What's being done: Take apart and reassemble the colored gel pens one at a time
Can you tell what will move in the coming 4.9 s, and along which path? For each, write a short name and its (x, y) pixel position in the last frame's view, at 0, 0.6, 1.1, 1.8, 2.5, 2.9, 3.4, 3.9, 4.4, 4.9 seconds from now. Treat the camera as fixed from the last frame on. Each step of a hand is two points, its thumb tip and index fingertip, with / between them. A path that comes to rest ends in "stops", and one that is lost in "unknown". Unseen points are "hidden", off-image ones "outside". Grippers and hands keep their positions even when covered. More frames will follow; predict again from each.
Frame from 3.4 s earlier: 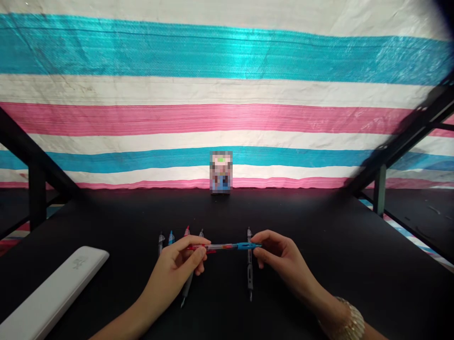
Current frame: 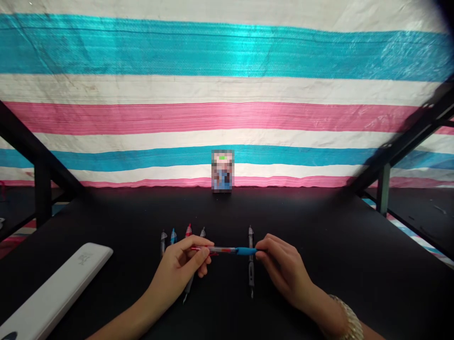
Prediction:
red gel pen with blue grip: (228, 250) (229, 255) (230, 253) (197, 262) (195, 263) (197, 262) (205, 269) (204, 272) (198, 280) (202, 247)
black gel pen with gray grip: (251, 263) (251, 263) (251, 263) (251, 263) (251, 263) (251, 263) (251, 263) (251, 263) (251, 263) (244, 282)
left hand: (212, 247)/(214, 248) (205, 254)/(215, 251) (210, 255)/(213, 249) (202, 233)/(198, 216) (204, 232)/(199, 217) (204, 231)/(201, 215) (210, 228)/(205, 213) (214, 234)/(216, 218) (211, 239)/(217, 227) (240, 267)/(243, 273)
right hand: (259, 252)/(257, 259) (254, 245)/(269, 270) (254, 246)/(263, 278) (253, 255)/(247, 260) (254, 251)/(248, 254) (256, 248)/(250, 252) (258, 248)/(253, 251) (259, 249)/(253, 252) (261, 245)/(255, 246) (260, 241)/(254, 239)

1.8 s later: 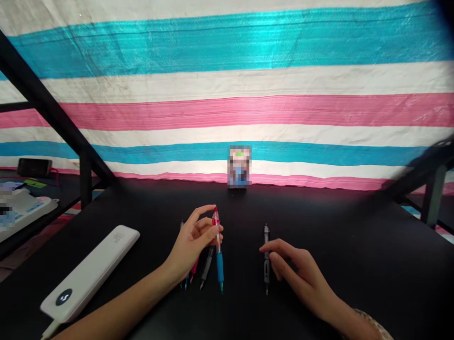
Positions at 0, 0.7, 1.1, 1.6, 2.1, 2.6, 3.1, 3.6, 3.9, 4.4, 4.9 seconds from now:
red gel pen with blue grip: (219, 250) (217, 251) (219, 251) (226, 257) (223, 262) (216, 269) (221, 238) stops
black gel pen with gray grip: (267, 259) (267, 259) (267, 259) (267, 259) (267, 259) (267, 259) (260, 277) (251, 256) (242, 261) (242, 273) (244, 241)
left hand: (219, 226)/(215, 209) (221, 224)/(216, 210) (221, 224)/(218, 209) (227, 221)/(222, 207) (229, 228)/(231, 213) (226, 232)/(232, 222) (255, 262)/(258, 269) (238, 254)/(245, 250) (239, 261)/(235, 262) (241, 267)/(241, 294) (224, 238)/(227, 236)
right hand: (270, 252)/(263, 257) (271, 248)/(264, 251) (273, 245)/(266, 249) (276, 246)/(269, 248) (277, 247)/(270, 249) (278, 243)/(272, 244) (277, 239)/(271, 237) (263, 258)/(268, 273) (265, 260)/(263, 270) (270, 268)/(261, 274) (272, 251)/(268, 248)

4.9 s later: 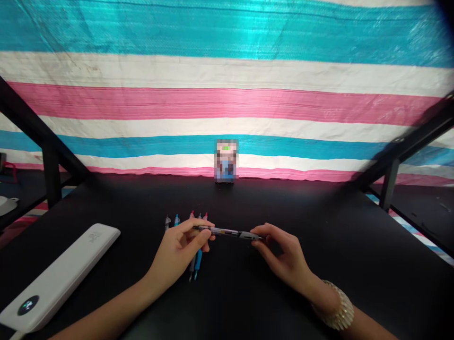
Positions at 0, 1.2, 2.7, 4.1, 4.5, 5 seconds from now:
black gel pen with gray grip: (229, 232) (231, 231) (237, 225) (230, 233) stops
left hand: (209, 230)/(213, 229) (207, 230)/(212, 227) (199, 223)/(202, 223) (211, 231)/(213, 231) stops
right hand: (255, 240)/(252, 237) (254, 233)/(255, 241) (274, 231)/(280, 232) (258, 239)/(256, 231) (258, 240)/(255, 238) (258, 242)/(259, 253)

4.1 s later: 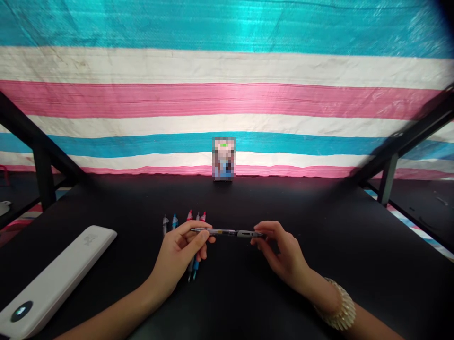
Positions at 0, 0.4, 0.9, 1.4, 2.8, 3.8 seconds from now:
black gel pen with gray grip: (228, 232) (228, 232) (227, 235) (227, 238) (209, 233) (209, 231)
left hand: (209, 231)/(212, 230) (208, 230)/(210, 229) (211, 232)/(213, 230) (203, 233)/(212, 232) (212, 208)/(208, 198) (213, 206)/(210, 196)
right hand: (257, 237)/(255, 229) (257, 239)/(254, 237) (257, 240)/(258, 252) (252, 237)/(262, 261) (254, 228)/(245, 232) (256, 227)/(248, 229)

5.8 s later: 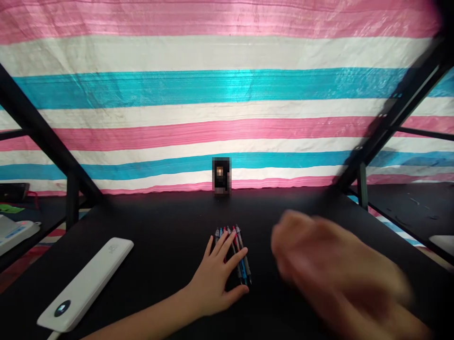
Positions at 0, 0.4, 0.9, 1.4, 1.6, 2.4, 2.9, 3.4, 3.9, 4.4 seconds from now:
black gel pen with gray grip: (217, 236) (216, 234) (216, 234) (216, 234) (216, 234) (223, 264) (222, 263) (221, 245) (227, 246) (226, 249)
blue gel pen: (221, 233) (227, 260) stops
pink gel pen: (228, 231) (231, 260) stops
left hand: (244, 291)/(248, 249) (239, 288)/(243, 246) (232, 278)/(238, 248) (207, 240)/(220, 234) (210, 251)/(220, 254) (222, 259)/(224, 258) (215, 249)/(223, 253) (210, 238)/(219, 240) (220, 244)/(221, 237) (216, 248)/(217, 255)
right hand: (270, 233)/(249, 215) (241, 195)/(224, 182) (240, 188)/(229, 171) (233, 199)/(232, 190) (241, 205)/(232, 193) (246, 240)/(236, 227) (246, 242)/(236, 235) (245, 241)/(239, 241) (244, 242)/(249, 257) (246, 244)/(243, 252)

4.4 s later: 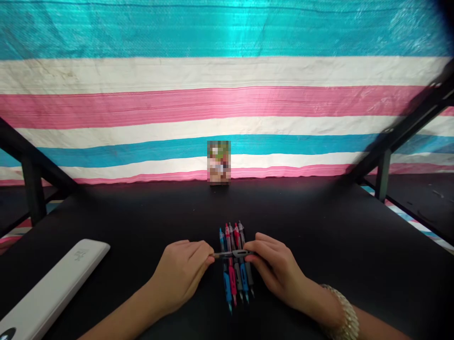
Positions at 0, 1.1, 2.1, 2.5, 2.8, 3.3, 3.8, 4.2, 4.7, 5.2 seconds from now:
black gel pen with gray grip: (223, 254) (225, 249) (226, 247) (226, 246) (225, 245) (227, 246) (227, 237) (232, 234) (232, 235) (228, 244)
left hand: (210, 257)/(211, 263) (203, 254)/(207, 251) (199, 246)/(203, 262) (198, 245)/(202, 260) (199, 245)/(202, 260) (199, 244)/(205, 256) (195, 227)/(195, 238) (188, 222)/(190, 234) (188, 223)/(191, 236) (199, 232)/(199, 243)
right hand: (248, 252)/(244, 260) (246, 243)/(247, 265) (250, 241)/(257, 255) (251, 238)/(258, 254) (251, 236)/(257, 252) (250, 235)/(254, 253) (256, 239)/(262, 241) (270, 236)/(275, 237) (271, 237)/(277, 237) (257, 246)/(257, 246)

